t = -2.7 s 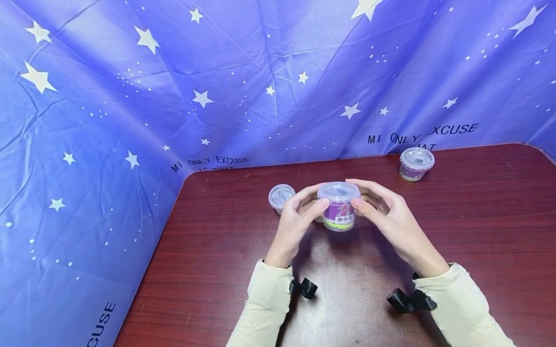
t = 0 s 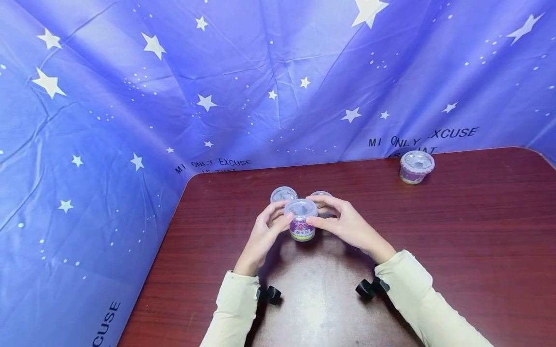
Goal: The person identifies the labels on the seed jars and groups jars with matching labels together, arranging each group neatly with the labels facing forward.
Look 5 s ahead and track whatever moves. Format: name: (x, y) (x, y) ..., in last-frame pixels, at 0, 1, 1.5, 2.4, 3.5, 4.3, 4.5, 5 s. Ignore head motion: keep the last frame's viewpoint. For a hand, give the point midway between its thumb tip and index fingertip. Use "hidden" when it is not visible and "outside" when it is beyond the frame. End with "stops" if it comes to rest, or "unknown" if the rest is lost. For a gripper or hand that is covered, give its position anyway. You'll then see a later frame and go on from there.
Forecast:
clear seed jar with purple label: (301, 220) (291, 229) (283, 233) stops
left hand: (296, 210) (286, 221) (281, 225) (277, 223) (292, 211) (341, 217) (358, 220) (376, 210)
right hand: (310, 210) (298, 223) (290, 230) (288, 229) (336, 219) (375, 224) (383, 226) (399, 221)

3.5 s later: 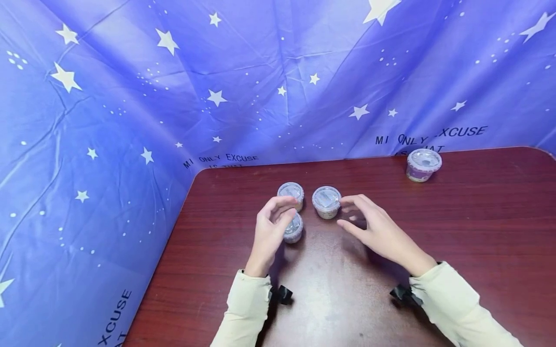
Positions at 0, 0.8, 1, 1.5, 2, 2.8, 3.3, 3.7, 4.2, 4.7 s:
left hand: (299, 206) (348, 213) (365, 216) (383, 207) (399, 197) (410, 176) (416, 164) (416, 155) (421, 156) (421, 158)
right hand: (343, 214) (382, 220) (389, 222) (406, 217) (425, 203) (443, 181) (454, 166) (453, 163) (451, 160) (445, 163)

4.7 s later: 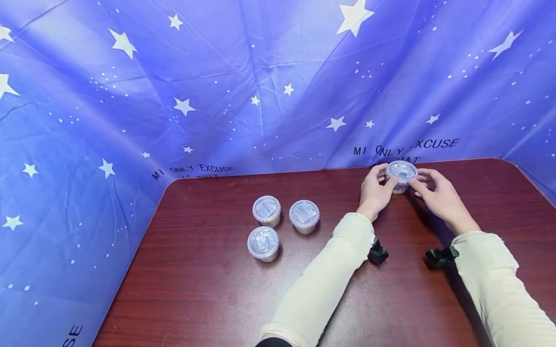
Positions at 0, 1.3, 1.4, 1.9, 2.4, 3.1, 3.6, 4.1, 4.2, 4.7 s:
clear seed jar with purple label: (400, 176) (402, 173) (401, 173) (398, 180) (387, 186) (374, 199) (362, 205) (351, 212) (348, 214) (337, 221)
left hand: (398, 170) (399, 166) (398, 166) (395, 171) (384, 177) (371, 190) (358, 197) (345, 204) (342, 205) (329, 210)
right hand: (421, 175) (421, 172) (420, 172) (419, 178) (407, 184) (394, 197) (383, 202) (371, 207) (369, 208) (358, 213)

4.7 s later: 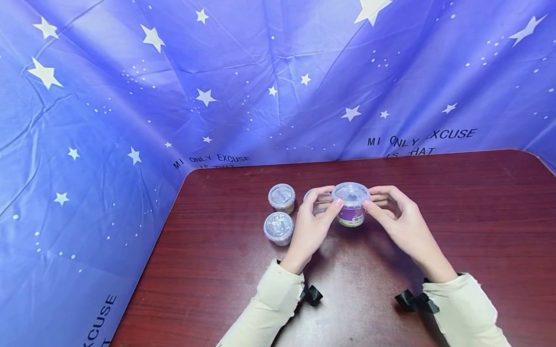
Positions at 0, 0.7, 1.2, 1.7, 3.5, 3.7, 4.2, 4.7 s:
clear seed jar with purple label: (351, 204) (338, 209) (337, 212) (337, 211) (335, 217) (334, 216) (326, 214) (323, 222)
left hand: (343, 195) (330, 199) stops
right hand: (372, 199) (358, 202) (355, 202) (355, 201) (348, 207) (346, 207) (340, 209) (334, 218)

